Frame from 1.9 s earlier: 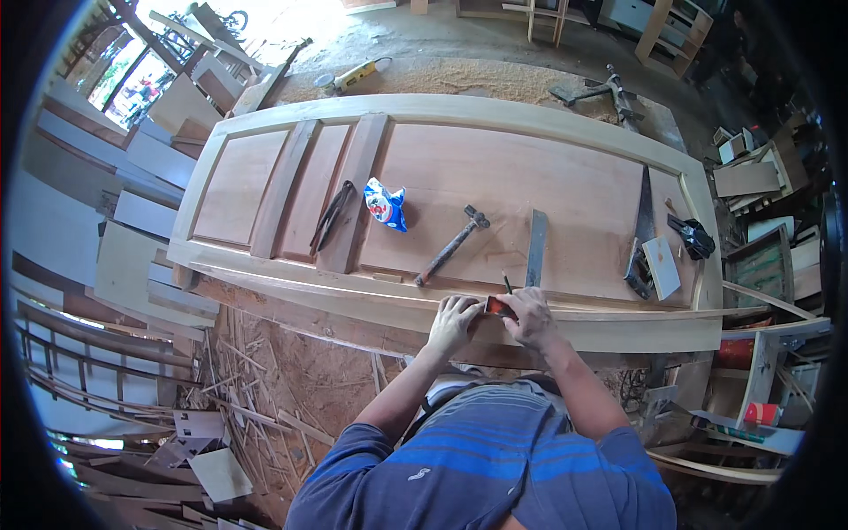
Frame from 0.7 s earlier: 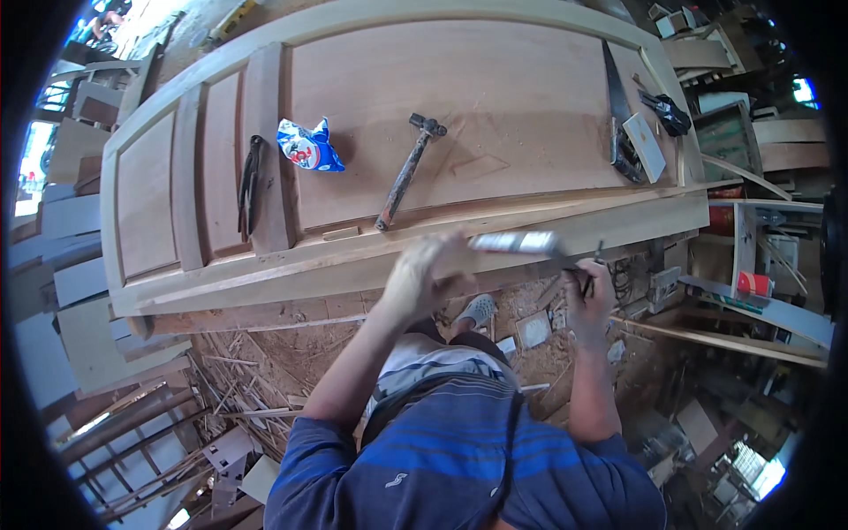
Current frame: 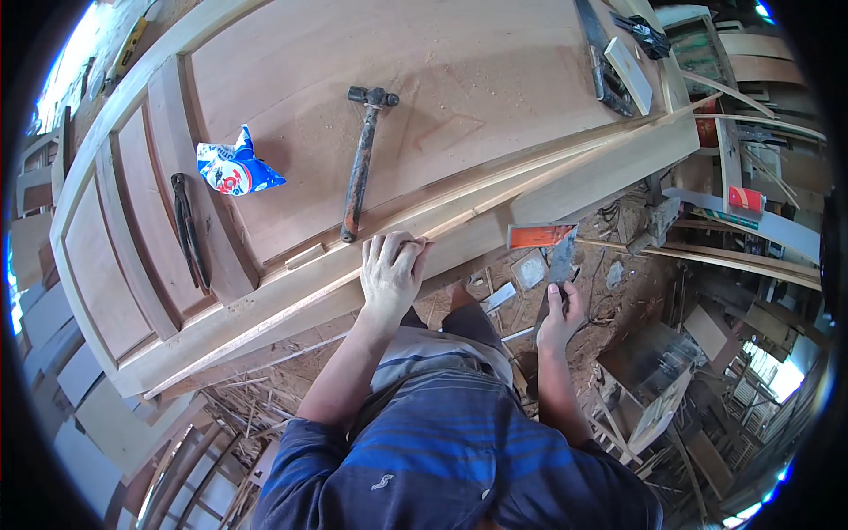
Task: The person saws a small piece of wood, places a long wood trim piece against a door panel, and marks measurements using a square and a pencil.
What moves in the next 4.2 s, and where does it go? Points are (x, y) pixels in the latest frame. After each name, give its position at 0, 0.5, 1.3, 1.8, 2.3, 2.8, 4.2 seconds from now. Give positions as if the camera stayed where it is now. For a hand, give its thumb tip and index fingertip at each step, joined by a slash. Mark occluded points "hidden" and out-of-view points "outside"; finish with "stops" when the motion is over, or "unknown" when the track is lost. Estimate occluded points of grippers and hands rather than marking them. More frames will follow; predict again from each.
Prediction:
try square with orange handle: (560, 262) (477, 226) (467, 246) (473, 242) (472, 242) (471, 246) (473, 251)
dark pencil: (558, 237) (526, 247) (514, 264) (525, 254) (510, 230) (513, 234) (513, 261)
long thin wood trim strip: (424, 238) (431, 233) (427, 232) (433, 231) (442, 223) (446, 227) (441, 230)
left hand: (429, 246)/(420, 250) (432, 247)/(407, 203) (430, 247)/(426, 207) (432, 251)/(431, 206) (434, 253)/(438, 209) (430, 257)/(441, 224) (429, 248)/(441, 216)
right hand: (554, 286)/(555, 283) (487, 267)/(503, 247) (474, 286)/(490, 265) (478, 285)/(511, 241) (490, 236)/(496, 223) (492, 243)/(498, 224) (511, 263)/(499, 247)

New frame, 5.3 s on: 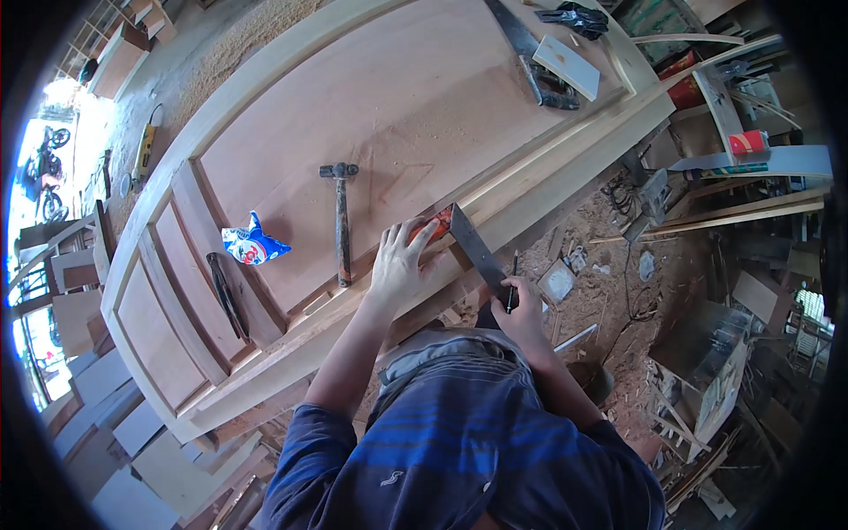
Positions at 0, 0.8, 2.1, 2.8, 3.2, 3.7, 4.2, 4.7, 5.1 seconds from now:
try square with orange handle: (476, 248) (470, 257) (472, 246) (467, 239) (475, 252) (508, 133) (464, 105) stops
dark pencil: (513, 281) (504, 290) (498, 289) (506, 270) (510, 260) (537, 159) (500, 100) (494, 117) (494, 117)
left hand: (440, 256)/(435, 218) (438, 258)/(431, 234) (442, 256)/(440, 227) (435, 255)/(437, 227) (440, 257)/(439, 227) (440, 251)/(420, 209) (434, 255)/(416, 230) stops
right hand: (495, 298)/(506, 283) (484, 307)/(497, 291) (483, 286)/(488, 268) (458, 271)/(457, 251) (479, 287)/(496, 266) (499, 178)/(521, 153) (470, 139)/(482, 104) (500, 197)/(502, 168) (530, 222)/(524, 191)

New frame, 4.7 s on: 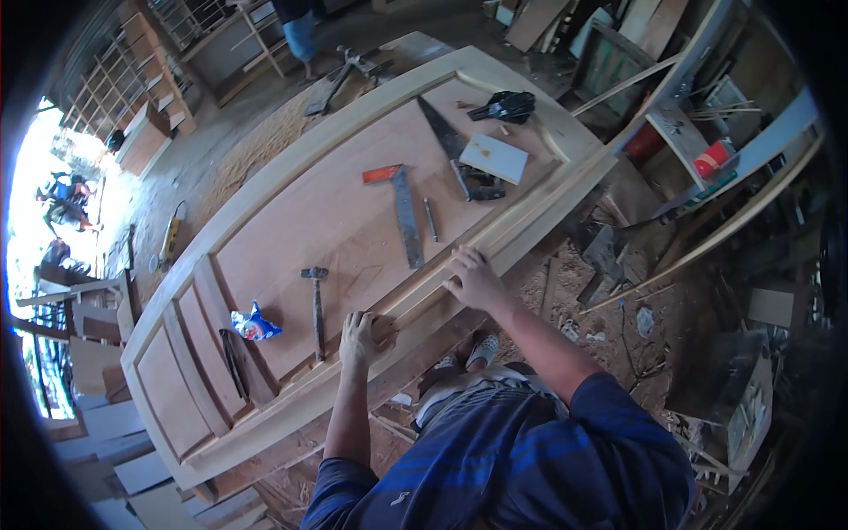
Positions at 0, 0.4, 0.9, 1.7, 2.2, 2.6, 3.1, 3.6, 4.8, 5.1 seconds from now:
long thin wood trim strip: (392, 322) (391, 324) (394, 325) (406, 301) (384, 321) (385, 326) (386, 324) (386, 333) stops
long rounded wood molding strip: (722, 235) (722, 235) (722, 235) (714, 247) (696, 287) (541, 331) (449, 341) (442, 346) (436, 342) (436, 340)
left hand: (393, 335)/(378, 317) (391, 335)/(378, 320) (378, 336)/(355, 322) (416, 360)/(391, 351) (386, 337)/(377, 324) (387, 340)/(378, 332) (392, 330)/(382, 313) (412, 339)/(376, 293) stops
right hand: (448, 285)/(448, 260) (475, 303)/(466, 277) (634, 238)/(637, 232) (721, 232)/(717, 232) (713, 286)/(685, 273) (524, 367)/(517, 380) (463, 396)/(471, 402) (461, 402)/(473, 411) stops

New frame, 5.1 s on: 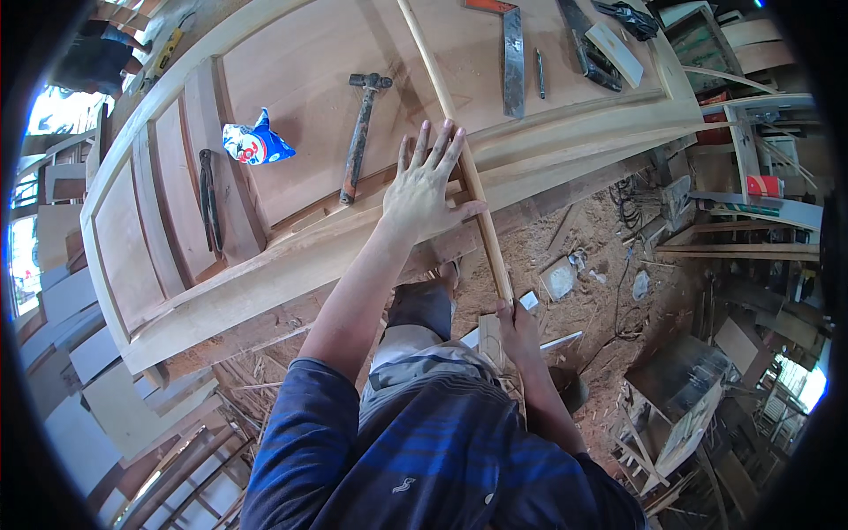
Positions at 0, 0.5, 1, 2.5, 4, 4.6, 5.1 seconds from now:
dark pencil: (541, 73) (541, 73) (541, 73) (511, 195) (767, 293) hidden hidden
long thin wood trim strip: (444, 189) (445, 191) (440, 195) (442, 193) (424, 194) (454, 199) (449, 179)
long rounded wood molding strip: (482, 219) (483, 223) (475, 209) (471, 209) (762, 284) (785, 250) (768, 221)
left hand: (485, 211)/(460, 129) (484, 214)/(458, 132) (477, 214)/(456, 133) (476, 214)/(456, 132) (445, 199)/(431, 130) (445, 191)/(417, 141) (519, 259)/(489, 236)
right hand: (500, 302)/(504, 312) (495, 307)/(501, 322) (566, 142)/(567, 145) (507, 195)/(498, 188) (759, 277)/(750, 282) (788, 238)/(783, 243) (780, 214)/(777, 226)

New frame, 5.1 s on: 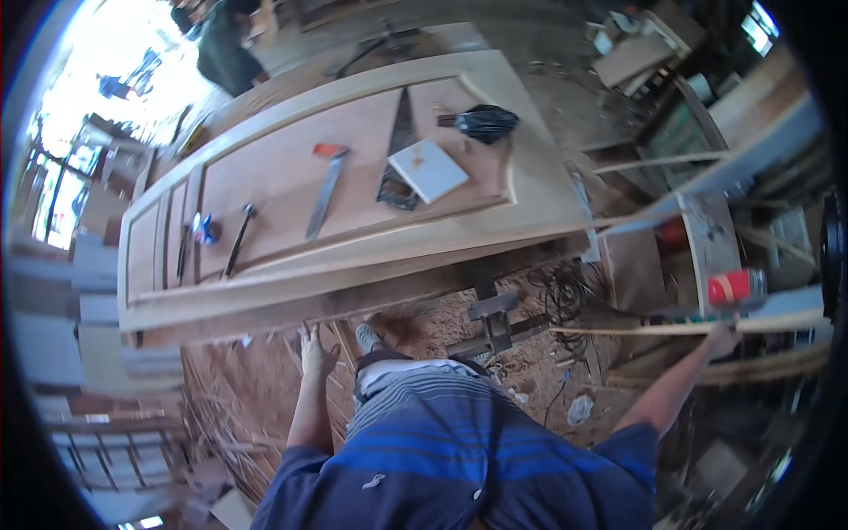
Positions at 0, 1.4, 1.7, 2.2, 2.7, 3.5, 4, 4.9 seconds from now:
dark pencil: hidden hidden hidden hidden (335, 272) (325, 247) hidden hidden
long thin wood trim strip: (311, 272) (311, 272) (311, 272) (277, 285) (291, 289) (289, 291) (287, 295) (269, 289)
long rounded wood molding strip: (716, 327) (710, 320) (675, 329) stops
left hand: (335, 348)/(312, 324) (339, 385)/(323, 378) (300, 338)/(289, 328) (268, 291)/(265, 281) (271, 292)/(269, 286) (283, 293)/(281, 287) (285, 295)/(281, 285) (274, 294)/(274, 286)
right hand: (737, 313)/(737, 330) (733, 306)/(742, 333) (714, 291)/(722, 287) (374, 239)/(381, 245) (334, 279)/(332, 268) (314, 258)/(327, 246) (345, 227)/(360, 214) (341, 241)/(351, 235)

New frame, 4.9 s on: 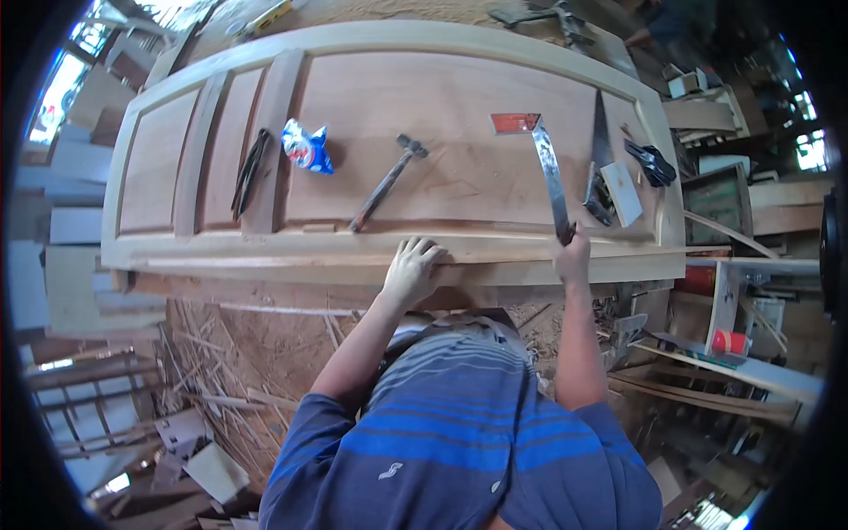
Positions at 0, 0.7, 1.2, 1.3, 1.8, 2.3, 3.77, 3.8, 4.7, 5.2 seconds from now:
try square with orange handle: (551, 175) (501, 212) (502, 266) (499, 257) (472, 259) stops
long thin wood trim strip: (440, 261) (439, 248) (443, 244) (442, 243) (440, 250) (436, 256) (434, 264) stops
left hand: (443, 269)/(447, 258) (484, 253)/(485, 245) (458, 253)/(460, 240) (453, 244)/(454, 224) (444, 257)/(458, 229) (448, 249)/(448, 208) (450, 258)/(450, 214) (450, 258)/(450, 214) (451, 260)/(449, 216) (450, 263)/(443, 223)
right hand: (552, 235)/(560, 231) (463, 291)/(467, 283) (512, 295)/(506, 302) (510, 298)/(500, 305) (485, 309)/(486, 306) (477, 308)/(480, 300) (476, 305)/(480, 296) (476, 305)/(480, 296) (478, 304)/(481, 305) (479, 303)/(482, 305)

